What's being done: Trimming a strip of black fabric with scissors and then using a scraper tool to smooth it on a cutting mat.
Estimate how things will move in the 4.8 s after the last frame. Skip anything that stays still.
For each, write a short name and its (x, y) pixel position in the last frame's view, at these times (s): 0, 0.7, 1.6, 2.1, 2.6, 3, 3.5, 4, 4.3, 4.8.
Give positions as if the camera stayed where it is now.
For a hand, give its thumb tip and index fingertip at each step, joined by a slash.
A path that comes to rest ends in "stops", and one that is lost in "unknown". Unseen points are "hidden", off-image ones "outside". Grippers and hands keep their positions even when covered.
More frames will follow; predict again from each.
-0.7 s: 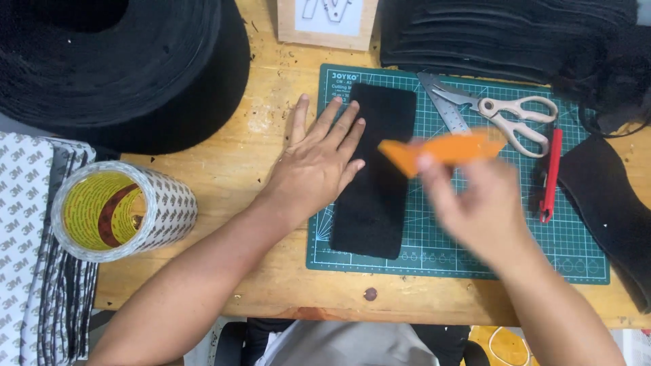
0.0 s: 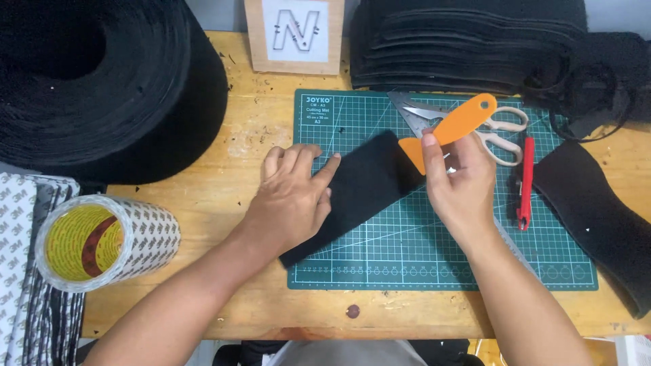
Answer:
black fabric strip: (353, 195) (342, 192) (347, 194) (353, 212) (358, 195) (358, 196) (359, 212) (348, 224) (344, 230) (343, 240)
orange plastic scraper: (448, 130) (416, 147) (423, 140) (391, 155) (431, 133) (415, 144) (405, 154) (389, 170) (385, 171) (371, 185)
left hand: (327, 192)/(336, 161) (348, 224)/(360, 191) (344, 233)/(341, 164) (345, 252)/(342, 204) (347, 225)/(343, 206) (338, 203)/(330, 158) (343, 187)/(326, 133) (320, 166)/(296, 104) (314, 159)/(304, 115) (319, 168)/(327, 143)
right hand: (432, 137)/(425, 132) (401, 157)/(391, 150) (411, 150)/(410, 145) (383, 169)/(380, 170) (421, 142)/(412, 138) (406, 148)/(401, 143) (390, 169)/(387, 154) (379, 185)/(372, 170) (376, 188)/(369, 170) (365, 199)/(361, 192)

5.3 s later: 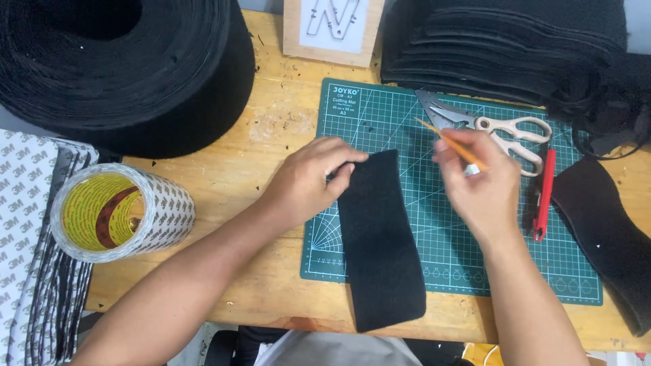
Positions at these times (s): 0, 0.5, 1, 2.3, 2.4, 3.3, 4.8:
black fabric strip: (379, 241) (373, 256) (365, 265) (356, 269) (354, 271) (355, 269) (376, 222)
orange plastic scraper: (454, 145) (402, 174) (368, 102) (343, 136) (362, 91) (310, 120) (285, 126)
left hand: (350, 166)/(366, 158) (348, 187)/(362, 184) (353, 199)/(361, 196) (351, 204)/(363, 203) (352, 203)/(362, 201) (353, 200)/(361, 197) (351, 151)/(352, 142)
right hand: (441, 145)/(443, 135) (411, 184)/(398, 175) (376, 111)/(368, 105) (343, 143)/(334, 139) (359, 99)/(355, 83) (324, 131)/(311, 116) (404, 162)/(408, 141)

